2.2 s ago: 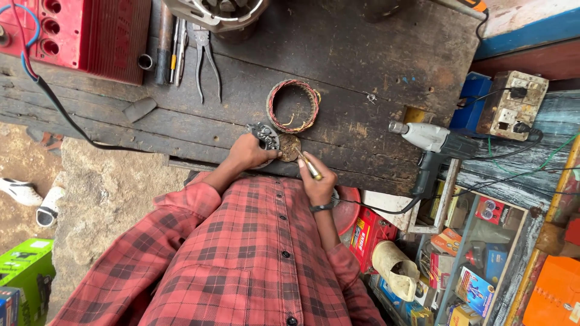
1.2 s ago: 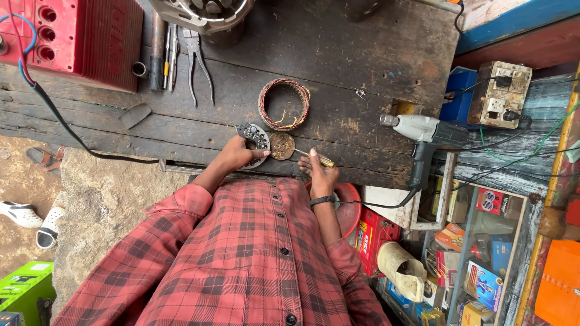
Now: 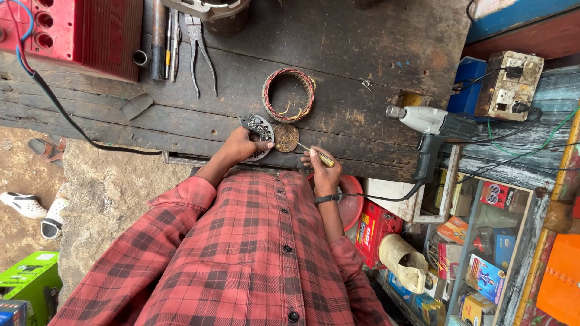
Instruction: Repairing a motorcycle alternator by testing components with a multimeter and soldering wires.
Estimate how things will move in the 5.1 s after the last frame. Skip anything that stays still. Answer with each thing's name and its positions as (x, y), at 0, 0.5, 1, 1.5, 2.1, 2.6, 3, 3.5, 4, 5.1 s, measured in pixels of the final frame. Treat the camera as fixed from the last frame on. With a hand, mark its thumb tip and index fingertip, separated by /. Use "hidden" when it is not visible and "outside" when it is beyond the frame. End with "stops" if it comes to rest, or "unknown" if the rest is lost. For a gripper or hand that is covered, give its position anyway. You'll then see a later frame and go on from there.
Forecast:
grey horseshoe-shaped alternator rectifier plate: (264, 132) (263, 133) (274, 154) (297, 213) (297, 218) (297, 218) (297, 218) (297, 215) (290, 210) (281, 202)
yellow-handled screwdriver: (317, 155) (320, 160) (332, 184) (351, 223) (342, 230) (348, 232) (342, 233) (357, 228) (314, 159) (291, 155)
left hand: (271, 147)/(263, 140) (271, 148)/(264, 142) (276, 166)/(270, 166) (292, 235)/(270, 235) (294, 243)/(283, 239) (294, 244)/(280, 240) (293, 245)/(277, 240) (293, 241)/(283, 235) (287, 236)/(254, 240) (278, 228)/(246, 237)
right hand: (314, 151)/(312, 146) (316, 156)/(315, 150) (327, 187)/(327, 171) (349, 227)/(346, 211) (338, 233)/(336, 215) (345, 234)/(341, 220) (337, 234)/(332, 222) (354, 235)/(353, 218) (309, 157)/(311, 148) (286, 154)/(288, 144)

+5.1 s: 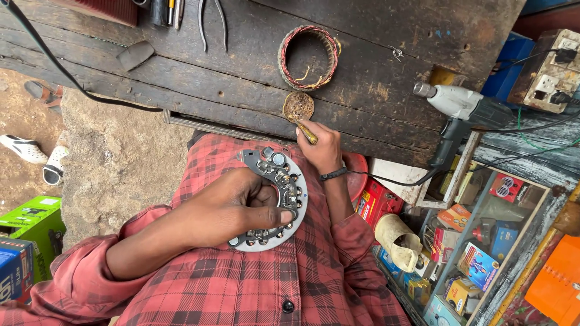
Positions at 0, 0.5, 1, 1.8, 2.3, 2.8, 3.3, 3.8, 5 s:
grey horseshoe-shaped alternator rectifier plate: (291, 192) (291, 193) (291, 193) (294, 189) (305, 193) (305, 191) (306, 189) (303, 181) (304, 183)
yellow-handled screwdriver: (304, 131) (305, 132) (312, 135) (408, 245) (376, 218) (374, 212) (386, 207) (375, 218) (374, 221)
left hand: (286, 221)/(250, 227) (289, 222)/(253, 228) (287, 221)/(250, 227) (290, 219)/(253, 226) (301, 226)/(270, 230) (300, 227)/(267, 231) (302, 224)/(269, 228) (299, 204)/(289, 208) (299, 211)/(295, 206)
right hand: (299, 129)/(302, 119) (299, 129)/(302, 119) (306, 135)/(309, 125) (400, 252)/(394, 228) (397, 233)/(366, 209) (387, 217)/(364, 204) (409, 216)/(378, 206) (416, 247)/(364, 212) (407, 249)/(366, 223)

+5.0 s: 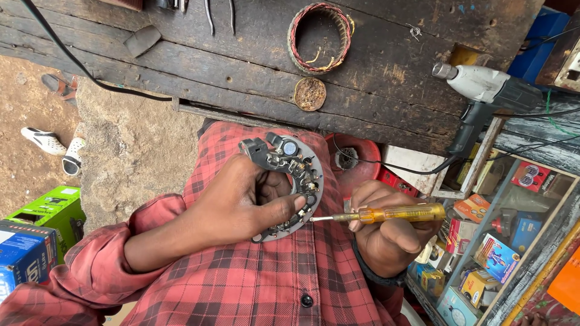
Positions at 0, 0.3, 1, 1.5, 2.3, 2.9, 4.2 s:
grey horseshoe-shaped alternator rectifier plate: (306, 176) (308, 176) (309, 176) (308, 175) (257, 105) stops
yellow-handled screwdriver: (379, 215) (374, 213) (375, 224) (375, 225) (343, 117) (325, 115) (327, 118)
left hand: (301, 203)/(297, 199) (302, 204)/(298, 201) (302, 205)/(295, 204) (302, 204)/(298, 201) (257, 119)/(264, 118) (252, 124)/(255, 118) (256, 126)/(259, 120)
right hand: (412, 243)/(371, 218) (400, 241)/(364, 213) (385, 269)/(366, 213) (396, 281)/(365, 216) (336, 113)/(338, 107) (318, 113)/(321, 105) (323, 115)/(322, 109)

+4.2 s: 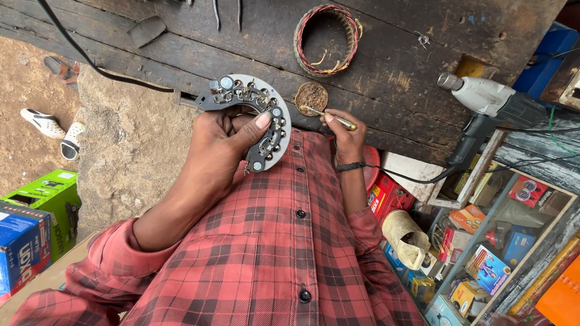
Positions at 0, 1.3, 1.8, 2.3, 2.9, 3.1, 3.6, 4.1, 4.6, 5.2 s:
grey horseshoe-shaped alternator rectifier plate: (266, 101) (274, 98) (291, 105) (293, 114) (293, 117) (293, 116) (297, 117) (300, 119) (301, 123) (299, 118)
yellow-handled screwdriver: (333, 119) (376, 181) (351, 207) (346, 206) (347, 212) (348, 207) (358, 202) (350, 200) (353, 201) (391, 201)
left hand: (267, 119)/(270, 113) (275, 118)/(278, 110) (290, 130)/(293, 121) (292, 136)/(288, 122) (296, 140)/(291, 126) (295, 140)/(290, 126) (293, 161)/(293, 128) (289, 163)/(296, 130) (285, 161)/(292, 128) (260, 163)/(290, 124)
right hand: (328, 116)/(328, 110) (376, 181)/(371, 163) (340, 206)/(347, 184) (334, 202)/(341, 183) (338, 207)/(345, 187) (337, 208)/(343, 188) (348, 203)/(354, 184) (341, 203)/(347, 181) (344, 202)/(351, 181) (388, 210)/(392, 184)

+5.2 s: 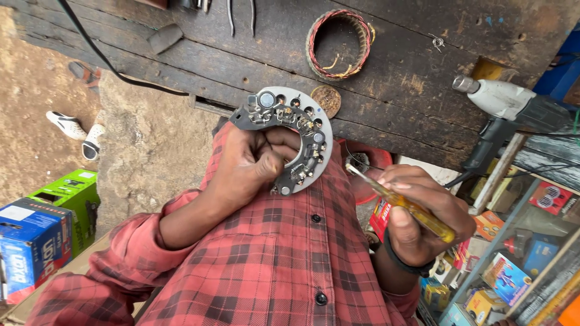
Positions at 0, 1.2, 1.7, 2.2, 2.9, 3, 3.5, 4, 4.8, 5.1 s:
grey horseshoe-shaped alternator rectifier plate: (311, 121) hidden hidden (325, 186) (325, 160) (327, 160) (317, 158) (318, 152) (318, 146) (315, 144)
yellow-handled screwdriver: (401, 203) hidden hidden hidden (402, 269) (398, 268) (388, 269) (368, 253) (370, 265) (372, 263)
left hand: (274, 164)/(302, 128) (199, 195)/(267, 142) (225, 175)/(281, 143) (279, 190)/(318, 188) (297, 185)/(305, 195) (302, 185)/(305, 198) (301, 193)/(301, 199) (308, 181)/(299, 207) (302, 174)/(304, 188) (302, 172)/(302, 199)

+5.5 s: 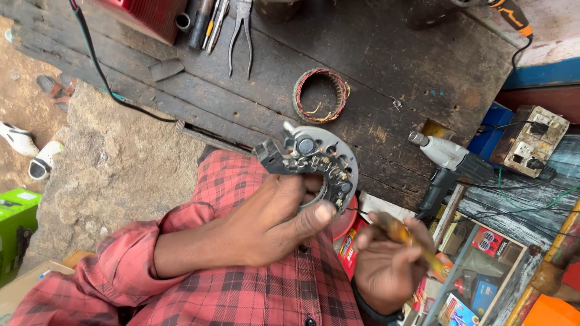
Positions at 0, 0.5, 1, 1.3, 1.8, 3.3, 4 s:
grey horseshoe-shaped alternator rectifier plate: (335, 168) (335, 172) (332, 171) (324, 169) (313, 161) (320, 173) (318, 175)
yellow-handled screwdriver: (408, 238) (414, 264) (402, 264) (392, 264) (390, 248) (359, 238) (359, 240)
left hand: (327, 203)/(333, 194) (336, 242)/(332, 201) (339, 236)/(332, 206) (335, 228)/(319, 202) (323, 215)/(306, 189) (309, 230)/(316, 198) (308, 233)/(316, 207)
right hand: (408, 256)/(403, 227) (390, 291)/(407, 282) (369, 287)/(389, 276) (352, 276)/(378, 266) (369, 272)/(381, 255) (322, 258)/(347, 240) (331, 258)/(346, 242)

